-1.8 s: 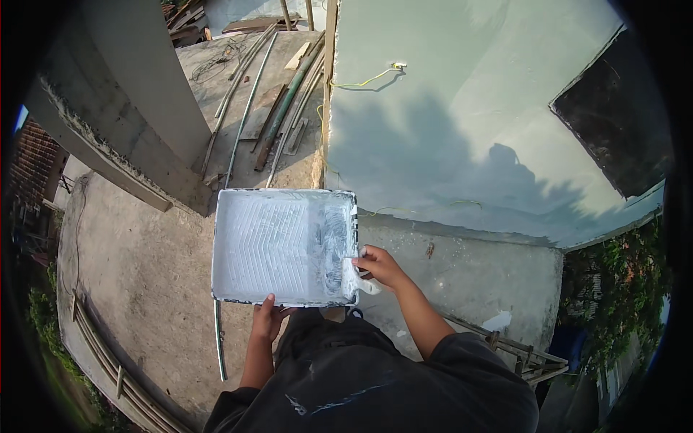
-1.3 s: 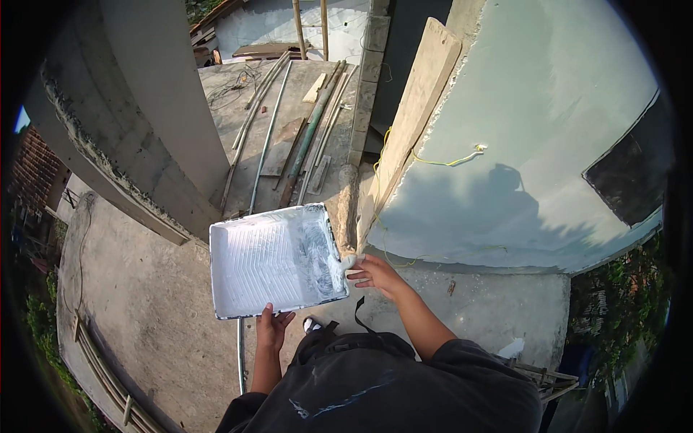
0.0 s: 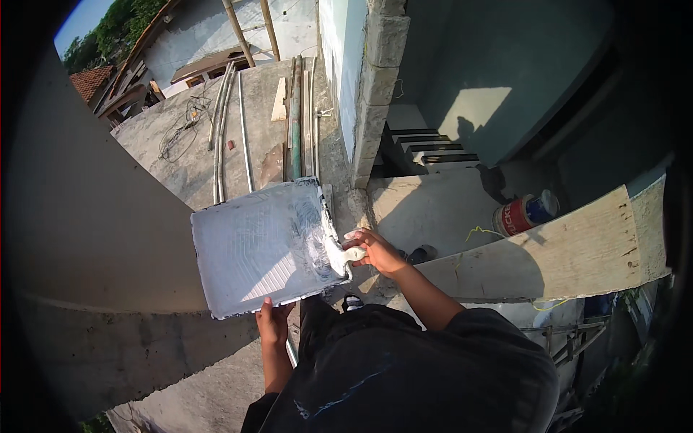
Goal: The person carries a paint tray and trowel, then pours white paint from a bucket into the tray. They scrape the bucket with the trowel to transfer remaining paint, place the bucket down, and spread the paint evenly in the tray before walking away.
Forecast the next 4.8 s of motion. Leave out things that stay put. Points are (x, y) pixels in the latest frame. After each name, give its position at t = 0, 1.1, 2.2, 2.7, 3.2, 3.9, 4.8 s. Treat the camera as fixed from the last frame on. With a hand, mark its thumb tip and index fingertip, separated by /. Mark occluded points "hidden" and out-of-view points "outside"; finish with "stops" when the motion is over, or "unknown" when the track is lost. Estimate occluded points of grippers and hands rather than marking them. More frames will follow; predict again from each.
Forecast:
paint-coated black tray: (270, 247) (416, 157) (515, 142) (502, 155) (497, 158) (502, 158) (529, 182)
paintbrush: (344, 255) (437, 225) (512, 175) (501, 177) (489, 176) (496, 170) (526, 184)
metal trowel: hidden (553, 198) (553, 198) (553, 198) (539, 204) (505, 199) (509, 192)
left hand: (266, 299)/(272, 288) (379, 167)/(380, 166) (496, 128)/(495, 137) (491, 146)/(488, 152) (487, 147)/(484, 152) (493, 137)/(490, 145) (515, 161)/(515, 172)
right hand: (358, 233)/(346, 238) (462, 215)/(450, 215) (547, 195)/(546, 199) (540, 195)/(538, 201) (517, 199)/(512, 200) (488, 196)/(481, 198) (493, 195)/(485, 199)

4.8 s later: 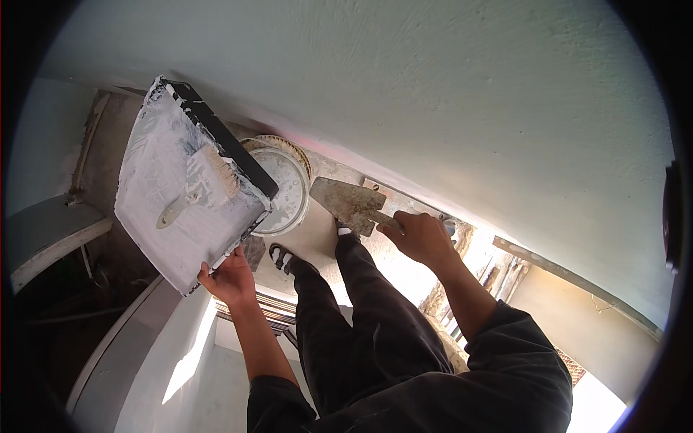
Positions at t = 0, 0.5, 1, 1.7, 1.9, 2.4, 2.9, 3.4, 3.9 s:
paint-coated black tray: (189, 184) (189, 181) (193, 183) (186, 205) (186, 212) (188, 236) (198, 229) (228, 197) (255, 178)
paintbrush: (200, 186) (201, 180) (204, 182) (201, 197) (199, 203) (199, 226) (214, 230) (246, 202) (278, 184)
metal trowel: (358, 209) (359, 211) (353, 218) (356, 187) (354, 186) (315, 123) (299, 127) (375, 163) (379, 179)
blue paint bucket with white lid: (274, 191) (274, 191) (274, 191) (274, 191) (274, 191) (274, 191) (282, 183) (356, 223) (347, 236)
left hand: (200, 265)/(204, 235) (200, 259)/(203, 230) (204, 257)/(209, 230) (200, 275)/(206, 251) (200, 283)/(202, 261) (203, 296)/(203, 282) (211, 286)/(213, 276) (231, 250)/(231, 241) (260, 221)/(266, 225)
right hand: (383, 228)/(403, 232) (383, 229)/(400, 232) (371, 232)/(384, 245) (374, 206)/(391, 215) (371, 207)/(386, 224) (314, 174)/(326, 174) (300, 180)/(310, 184) (369, 222)/(376, 218) (364, 242)/(387, 234)

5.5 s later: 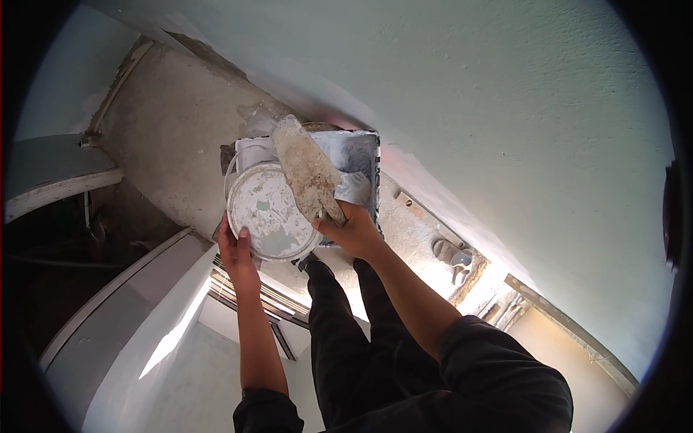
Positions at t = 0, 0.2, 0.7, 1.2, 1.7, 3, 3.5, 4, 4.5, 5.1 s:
metal trowel: (312, 179) (334, 172) (381, 231) (376, 232) (375, 234) (368, 225) (372, 207) (374, 207) (373, 201) (378, 211)
blue paint bucket with white lid: (275, 210) (284, 203) (289, 199) (287, 199) (286, 201) (287, 201) (281, 203) (283, 206) (284, 207) (289, 216)
left hand: (241, 231)/(227, 214) (262, 215)/(239, 184) (294, 185)/(283, 158) (295, 182)/(284, 155) (294, 182)/(284, 155) (293, 179)/(286, 154) (276, 187)/(267, 160) (252, 180)/(241, 174) (253, 172)/(246, 174) (262, 177)/(251, 173)
right hand: (316, 222)/(320, 210) (344, 215)/(348, 209) (397, 257)/(405, 255) (396, 255)/(401, 252) (396, 257)/(400, 251) (383, 237)/(393, 238) (388, 222)/(401, 224) (390, 222)/(404, 223) (390, 215)/(404, 215) (395, 223)/(414, 220)

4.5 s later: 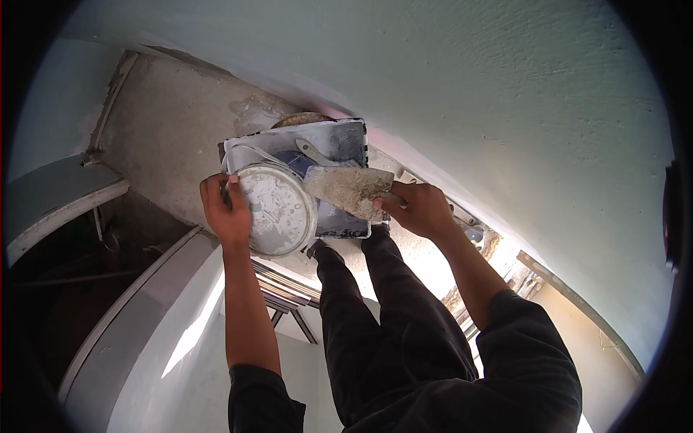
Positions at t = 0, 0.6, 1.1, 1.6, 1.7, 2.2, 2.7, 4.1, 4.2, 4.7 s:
paint-coated black tray: (299, 179) (306, 190) (307, 190) (307, 190) (307, 190) (307, 190) (307, 190) (304, 196) (305, 196) (304, 190)
metal trowel: (358, 192) (364, 201) (359, 200) (351, 198) (353, 200) (359, 196) (354, 197) (359, 198) (359, 202) (334, 193)
right hand: (375, 205)/(393, 202) (381, 213)/(405, 207) (377, 209)/(394, 204) (369, 206)/(380, 204) (369, 208)/(381, 207) (379, 209)/(396, 198) (374, 207)/(392, 203) (375, 206)/(391, 198) (374, 208)/(387, 203) (354, 203)/(372, 213)

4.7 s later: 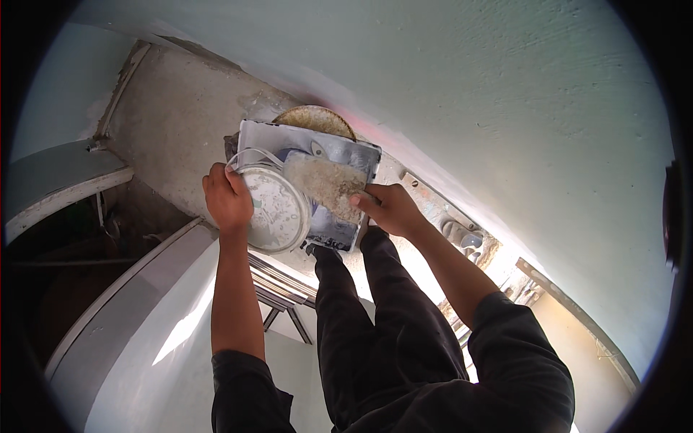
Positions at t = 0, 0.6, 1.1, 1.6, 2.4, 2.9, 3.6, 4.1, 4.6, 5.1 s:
metal trowel: (335, 187) (366, 215) (343, 228) (346, 228) (345, 226) (346, 221) (332, 221) (332, 203) (285, 210) (339, 203)
blue paint bucket with white lid: (271, 204) (260, 191) (260, 190) (259, 188) (269, 189) (259, 183) (258, 184) (255, 183) (262, 177) (255, 185)
left hand: (230, 169)/(229, 171) (202, 173)/(203, 178) (256, 206)/(227, 178) (293, 226)/(264, 184) (276, 143)/(265, 146) (232, 122)/(232, 134) (231, 123)/(232, 134) (228, 125)/(232, 136) (232, 127)/(236, 139) (229, 133)/(232, 140)
right hand: (353, 198)/(371, 209) (374, 241)/(384, 240) (355, 244)/(370, 249) (355, 242)/(373, 250) (358, 243)/(373, 251) (357, 238)/(372, 247) (342, 238)/(363, 246) (337, 210)/(366, 221) (302, 218)/(336, 219) (345, 217)/(358, 222)

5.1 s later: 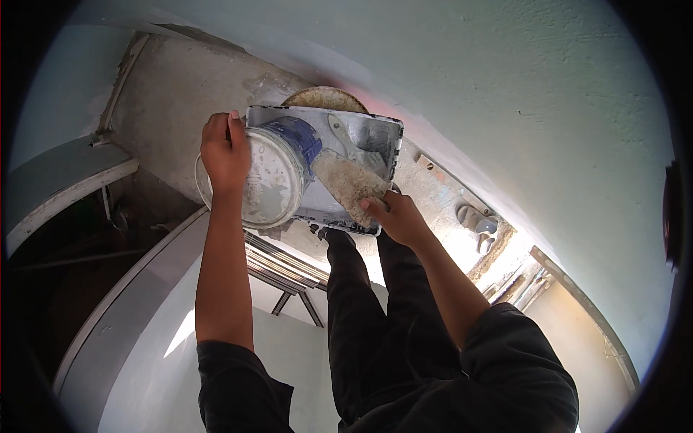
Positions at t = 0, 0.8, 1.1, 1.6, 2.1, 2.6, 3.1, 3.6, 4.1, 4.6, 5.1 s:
metal trowel: (356, 188) (384, 205) (387, 213) (382, 239) (368, 219) (365, 210) (371, 206) (375, 200) (365, 160) (374, 186) (375, 179)
blue paint bucket with white lid: (265, 171) (285, 165) (290, 166) (300, 171) (302, 169) (302, 168) (305, 169) (307, 170) (299, 169) stops
left hand: (235, 116)/(239, 123) (225, 168)/(238, 164) (237, 161)/(220, 145) (291, 134)/(283, 110) (280, 131)/(272, 107) (279, 132)/(273, 108) (280, 134)/(275, 111) (285, 134)/(278, 112) (277, 134)/(274, 111) stops
right hand: (363, 203)/(376, 208) (391, 222)/(395, 226) (391, 234)/(399, 230) (385, 254)/(386, 251) (378, 231)/(387, 235) (379, 218)/(383, 220) (386, 213)/(389, 220) (387, 202)/(389, 222) (360, 171)/(396, 152) (368, 196)/(399, 178) (371, 192)/(404, 172)

